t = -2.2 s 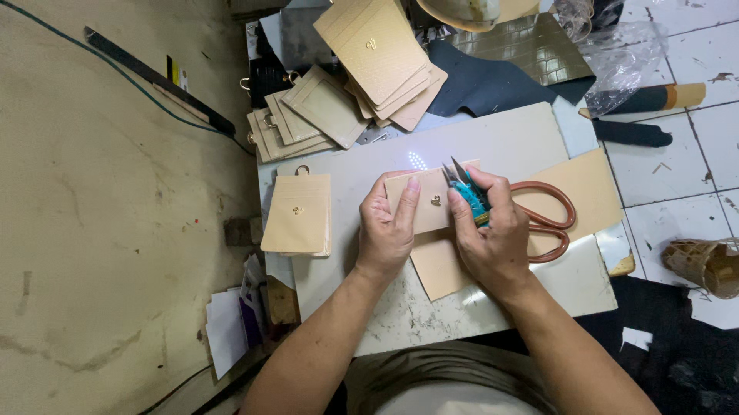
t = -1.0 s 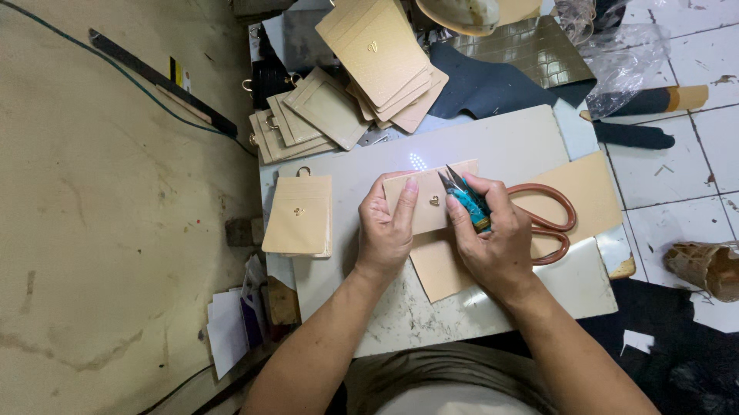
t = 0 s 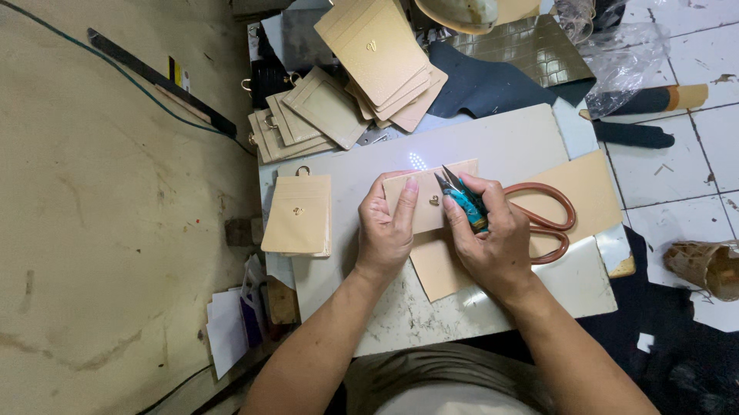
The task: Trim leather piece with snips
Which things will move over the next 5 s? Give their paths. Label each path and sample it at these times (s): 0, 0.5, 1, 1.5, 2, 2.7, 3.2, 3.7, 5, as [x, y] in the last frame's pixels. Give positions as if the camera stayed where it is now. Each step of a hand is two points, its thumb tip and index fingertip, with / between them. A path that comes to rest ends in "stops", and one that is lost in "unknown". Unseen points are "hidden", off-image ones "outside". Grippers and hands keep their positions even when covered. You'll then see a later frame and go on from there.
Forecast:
teal thread snips: [464, 202] [464, 199] [467, 199] [466, 199] [464, 200] [466, 200] [482, 193] [468, 202] [468, 202]
right hand: [447, 198]/[459, 176] [448, 197]/[461, 175] [450, 195]/[464, 175] [449, 196]/[463, 176] [446, 197]/[460, 177] [448, 197]/[462, 176] [465, 188]/[484, 167] [451, 200]/[465, 176] [450, 202]/[466, 180]

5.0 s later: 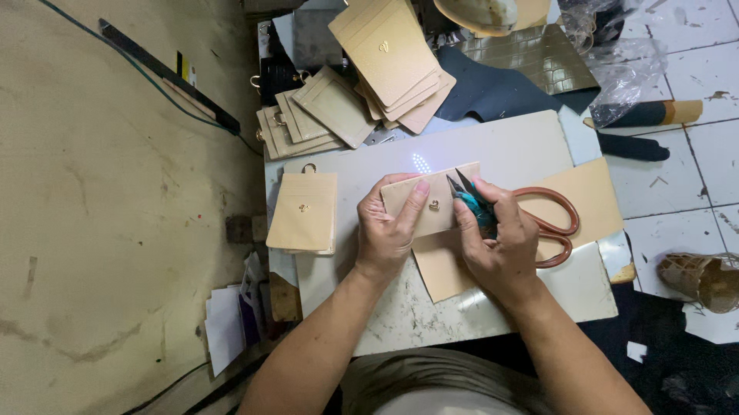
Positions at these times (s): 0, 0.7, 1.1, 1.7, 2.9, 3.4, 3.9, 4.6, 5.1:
teal thread snips: [476, 204] [476, 205] [476, 204] [476, 205] [472, 205] [482, 202] [483, 201] [468, 189] [504, 197]
right hand: [458, 203]/[475, 182] [460, 204]/[474, 180] [460, 202]/[475, 180] [458, 203]/[473, 179] [457, 204]/[469, 181] [465, 201]/[483, 176] [462, 199]/[482, 169] [456, 197]/[461, 181] [491, 194]/[497, 179]

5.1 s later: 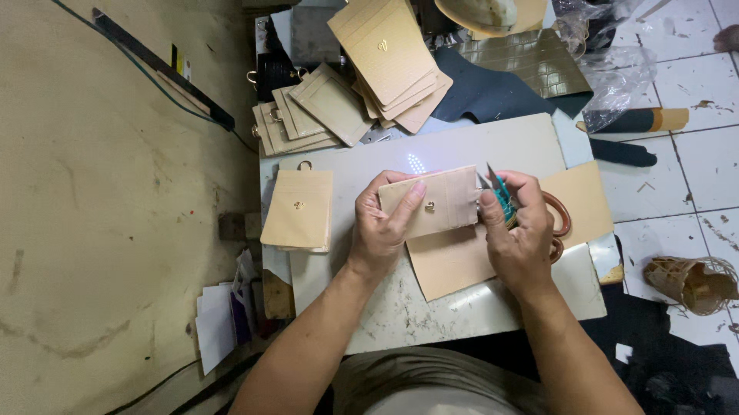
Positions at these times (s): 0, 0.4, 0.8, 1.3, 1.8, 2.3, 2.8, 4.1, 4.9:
teal thread snips: [500, 197] [480, 207] [481, 207] [484, 205] [486, 204] [483, 206] [482, 202] [486, 202] [488, 199]
right hand: [487, 194]/[494, 179] [462, 202]/[479, 180] [462, 200]/[478, 180] [464, 200]/[481, 178] [463, 197]/[482, 176] [464, 200]/[481, 178] [464, 196]/[479, 178] [465, 198]/[486, 178] [471, 194]/[490, 177]

